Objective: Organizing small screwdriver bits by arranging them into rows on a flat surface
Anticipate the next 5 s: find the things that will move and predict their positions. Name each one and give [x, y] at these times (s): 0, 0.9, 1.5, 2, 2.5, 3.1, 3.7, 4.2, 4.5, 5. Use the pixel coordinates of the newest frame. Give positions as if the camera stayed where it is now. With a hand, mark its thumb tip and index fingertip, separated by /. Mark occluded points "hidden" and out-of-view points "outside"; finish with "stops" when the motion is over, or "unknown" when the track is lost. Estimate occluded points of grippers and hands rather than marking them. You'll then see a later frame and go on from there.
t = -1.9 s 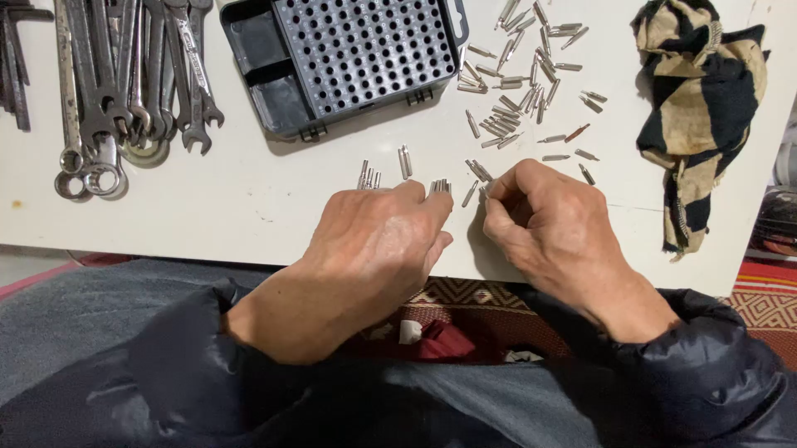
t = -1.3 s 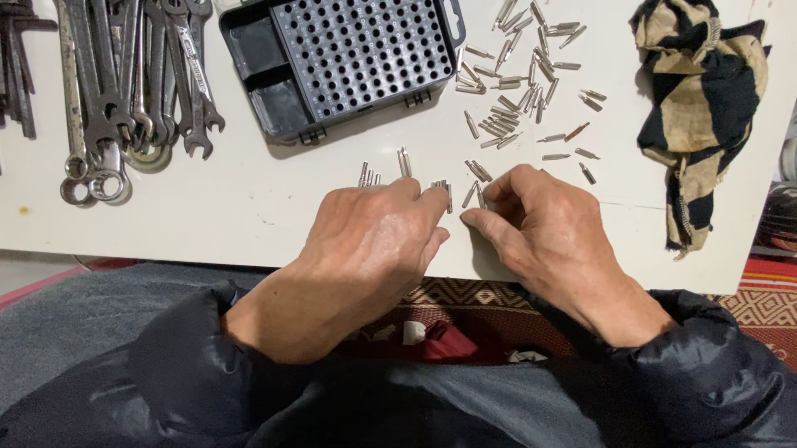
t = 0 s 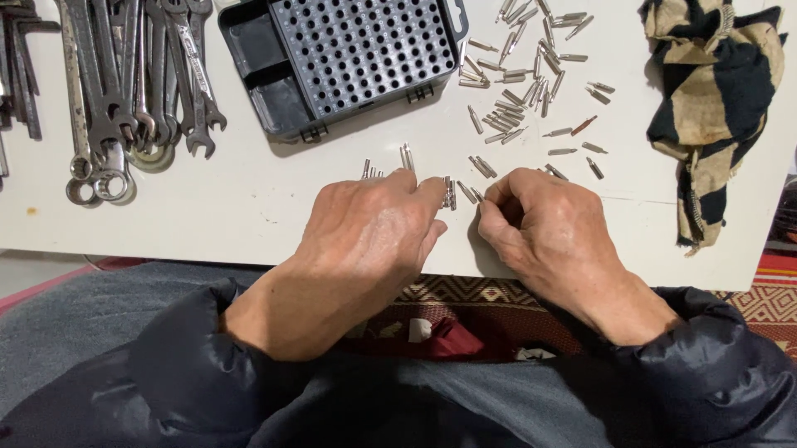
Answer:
silver screwdriver bit: [466, 192] [463, 193] [476, 187] [469, 189] [453, 168] [430, 154] [419, 157] stops
left hand: [440, 223]/[418, 226] [431, 226]/[411, 224] [435, 223]/[414, 221] [330, 149]/[347, 166] [315, 157]/[332, 146] [333, 157]/[337, 153] [313, 156]/[335, 147] [337, 160]/[352, 172] [376, 147]/[364, 160] [391, 151]/[381, 145]
right hand: [489, 209]/[495, 211] [479, 209]/[487, 209] [487, 200]/[500, 199] [483, 194]/[493, 198] [461, 180]/[475, 184] [442, 164]/[449, 164] [460, 164]/[459, 152] [581, 130]/[574, 128] [595, 130]/[588, 130] [602, 132]/[591, 129]

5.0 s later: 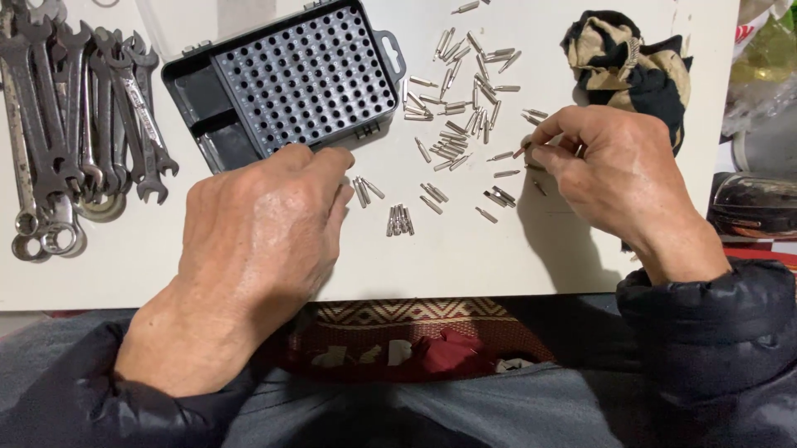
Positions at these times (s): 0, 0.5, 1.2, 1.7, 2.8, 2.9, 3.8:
silver screwdriver bit: [506, 173] [506, 173] [505, 175] hidden hidden hidden [539, 186]
left hand: [341, 188]/[331, 182] [346, 188]/[333, 180] [353, 194]/[334, 184] [357, 193]/[328, 191] [360, 199]/[329, 192] [361, 197]/[330, 187] [369, 206]/[337, 203]
right hand: [538, 156]/[529, 154] [545, 170]/[532, 168] [529, 169]/[515, 170] [499, 164]/[514, 175] [518, 179]/[519, 185] [547, 168]/[546, 172] [567, 194]/[554, 188]

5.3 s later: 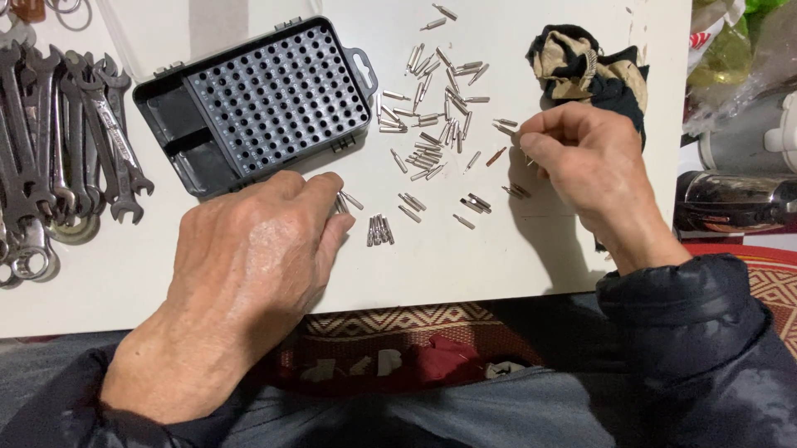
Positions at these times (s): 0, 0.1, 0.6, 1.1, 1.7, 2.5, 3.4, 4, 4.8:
slim pointed silver bit: [473, 159] [473, 159] [473, 159] [473, 159] [473, 159] [473, 159] [471, 162] [510, 145] [528, 159]
left hand: [345, 219]/[318, 211] [346, 219]/[313, 215] [347, 221]/[318, 218] [346, 224]/[320, 216] [348, 225]/[319, 222] [357, 221]/[327, 222] [361, 219]/[330, 217] [363, 221]/[333, 215] [361, 219]/[330, 222]
right hand: [525, 138]/[521, 133] [524, 136]/[526, 134] [510, 140]/[515, 140] [515, 138]/[519, 147] [514, 131]/[520, 116] [513, 131]/[513, 138] [480, 167]/[470, 160] [526, 151]/[522, 147] [542, 167]/[532, 154]

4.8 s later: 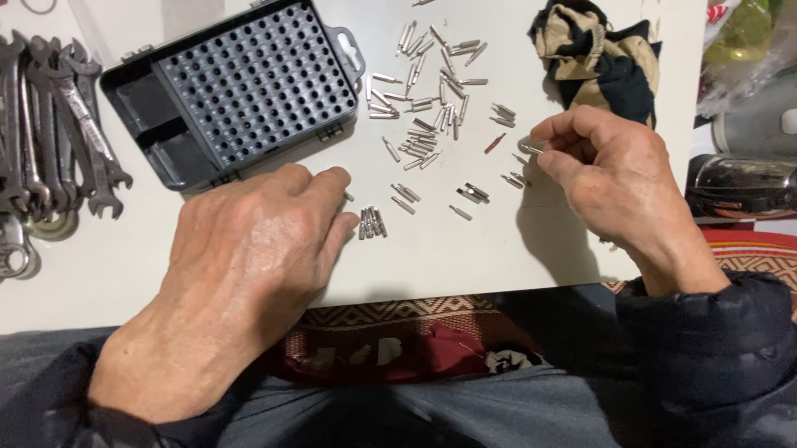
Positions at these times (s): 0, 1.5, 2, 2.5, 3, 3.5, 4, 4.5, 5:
short silver screwdriver bit: hidden [424, 162] [413, 165] [412, 166] [424, 170] [430, 164] [436, 159] [444, 165] [440, 167]
left hand: [350, 214]/[317, 218] [343, 222]/[306, 232] stops
right hand: [544, 156]/[534, 142] [443, 168]/[449, 156] [428, 162]/[455, 167] [434, 164]/[453, 159] [428, 180]/[426, 168] [427, 170]/[456, 167] [436, 165]/[467, 167] [447, 175]/[470, 167] [454, 171]/[456, 164]

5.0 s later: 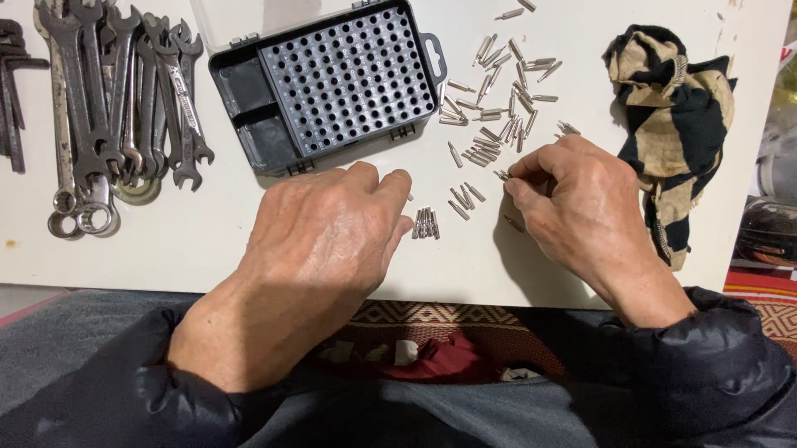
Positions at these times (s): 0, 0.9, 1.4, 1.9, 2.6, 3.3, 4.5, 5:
small silver screwdriver bit: hidden hidden hidden hidden hidden [485, 160] [576, 198] [599, 201]
left hand: [407, 221]/[378, 221] [405, 227]/[375, 227] [408, 223]/[376, 228] [406, 229]/[378, 224] [401, 227]/[376, 226] [399, 222]/[371, 232] [406, 232]/[376, 227] [414, 236]/[384, 224]
right hand: [514, 181]/[516, 174] [508, 163]/[507, 156] [514, 154]/[520, 151] [485, 165]/[495, 156] [484, 169]/[493, 158] [491, 164]/[494, 163] [587, 213]/[584, 220] [610, 216]/[608, 219]

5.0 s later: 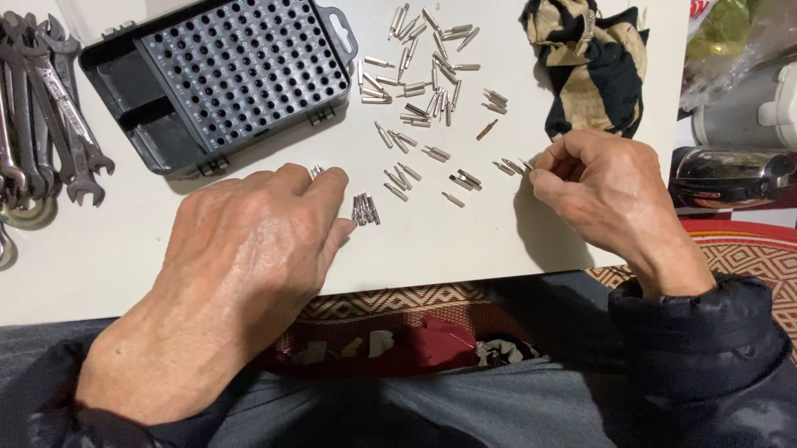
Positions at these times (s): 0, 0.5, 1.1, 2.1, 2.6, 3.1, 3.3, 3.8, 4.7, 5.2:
small silver screwdriver bit: [528, 165] [524, 162] [517, 165] [476, 192] [459, 200] [450, 198] stops
left hand: [345, 224]/[310, 215] [348, 222]/[313, 211] [344, 220]/[313, 217] [347, 225]/[314, 218] [346, 223]/[313, 216] [339, 220]/[316, 224] [333, 214]/[315, 227] [292, 217]/[307, 220] [279, 215]/[302, 222] [271, 206]/[295, 227]
right hand: [541, 179]/[541, 183] [537, 173]/[535, 179] [523, 173]/[526, 176] [483, 207]/[480, 198] [470, 211]/[463, 202] [457, 180]/[458, 177] [438, 164]/[442, 158] [414, 147]/[416, 142] [434, 124]/[434, 116] [420, 128]/[423, 121]

